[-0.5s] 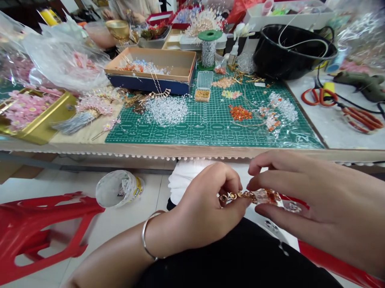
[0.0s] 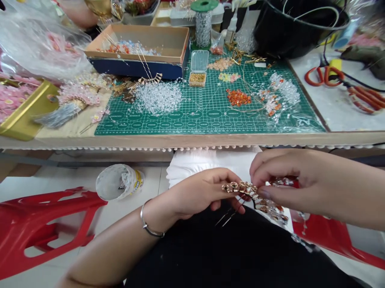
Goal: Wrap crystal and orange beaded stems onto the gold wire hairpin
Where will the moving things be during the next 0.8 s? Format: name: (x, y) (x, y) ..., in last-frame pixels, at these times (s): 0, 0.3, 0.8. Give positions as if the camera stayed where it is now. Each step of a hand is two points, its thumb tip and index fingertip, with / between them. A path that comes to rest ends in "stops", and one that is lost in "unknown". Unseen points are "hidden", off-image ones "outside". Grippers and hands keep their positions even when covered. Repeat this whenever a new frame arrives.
gold wire hairpin with crystal and orange beaded stems: (253, 197) (254, 199) (273, 203)
left hand: (246, 187)/(245, 195) (245, 198)/(246, 201) (258, 183)/(252, 198)
right hand: (258, 187)/(261, 202) (259, 191)/(265, 206) (260, 191)/(276, 202)

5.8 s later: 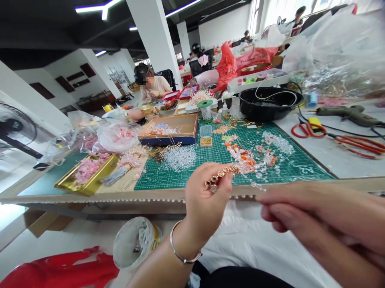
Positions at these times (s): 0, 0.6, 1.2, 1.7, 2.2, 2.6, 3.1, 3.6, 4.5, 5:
gold wire hairpin with crystal and orange beaded stems: (236, 167) (229, 171) (233, 173) (227, 172) (233, 177) (236, 174) (237, 179) (242, 188) stops
left hand: (228, 176)/(234, 171) (225, 180)/(232, 172) (227, 185)/(233, 174) (218, 185)/(226, 175) (223, 188)/(233, 177) (229, 182)/(234, 175) (229, 190)/(236, 181) (233, 198)/(240, 189) (229, 200)/(239, 188) (230, 199)/(237, 188)

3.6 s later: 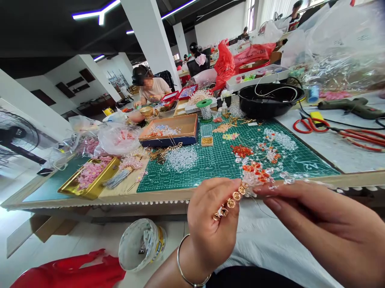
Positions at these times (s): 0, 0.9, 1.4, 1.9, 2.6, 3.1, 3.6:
right hand: (264, 200)/(255, 195) (271, 212)/(257, 200) unknown

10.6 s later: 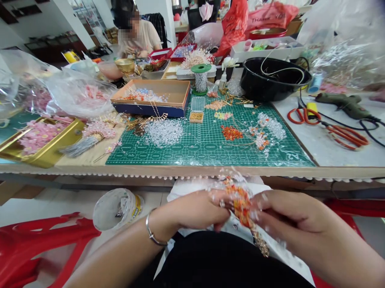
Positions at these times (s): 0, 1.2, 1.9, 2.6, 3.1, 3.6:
gold wire hairpin with crystal and orange beaded stems: (244, 211) (235, 202) (232, 196) (215, 158) (233, 171) (230, 172)
left hand: (235, 228)/(255, 227) (242, 207)/(234, 203) (231, 199)/(232, 203) (210, 164)/(207, 176) (223, 176)/(223, 193) (222, 177)/(221, 194)
right hand: (252, 208)/(253, 228) (257, 209)/(249, 212) (251, 214)/(238, 212) unknown

